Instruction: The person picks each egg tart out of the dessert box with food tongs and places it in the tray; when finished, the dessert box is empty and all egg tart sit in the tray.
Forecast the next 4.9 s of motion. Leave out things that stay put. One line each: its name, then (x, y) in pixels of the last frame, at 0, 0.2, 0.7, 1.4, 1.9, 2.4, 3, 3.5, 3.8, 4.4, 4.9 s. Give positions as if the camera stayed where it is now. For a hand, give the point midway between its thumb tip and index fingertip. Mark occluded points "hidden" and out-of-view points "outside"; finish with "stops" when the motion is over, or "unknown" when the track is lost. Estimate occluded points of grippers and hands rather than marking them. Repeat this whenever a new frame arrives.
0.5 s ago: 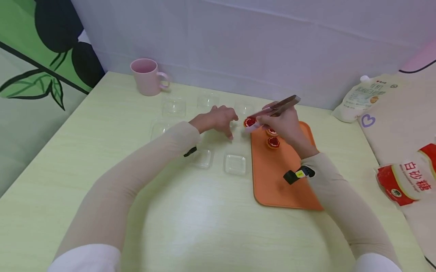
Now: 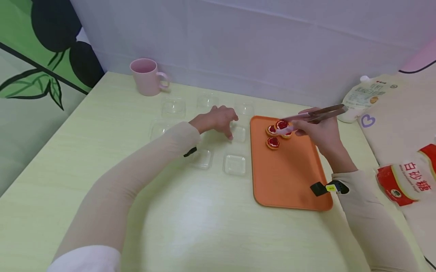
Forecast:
metal food tongs with pink tips: (311, 118) (322, 122) (317, 134) (315, 136) (317, 135) (329, 130) (335, 116) (331, 112) (324, 113) (330, 121) (337, 152)
egg tart with red topping: (282, 125) (291, 129) (289, 140) stops
right hand: (289, 117) (297, 122) (295, 132) (295, 135) (297, 134) (308, 124) (337, 113) (336, 111) (315, 118) (323, 119) (330, 146)

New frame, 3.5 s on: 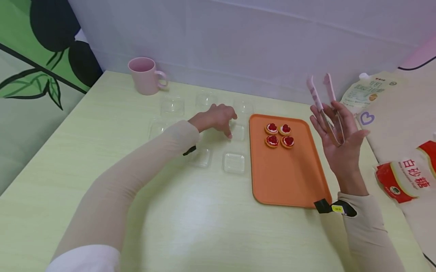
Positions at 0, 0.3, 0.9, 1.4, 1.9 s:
metal food tongs with pink tips: (328, 110) (321, 112) (328, 119) (335, 150) (335, 156)
right hand: (333, 109) (313, 117) (321, 117) (328, 144) (327, 152)

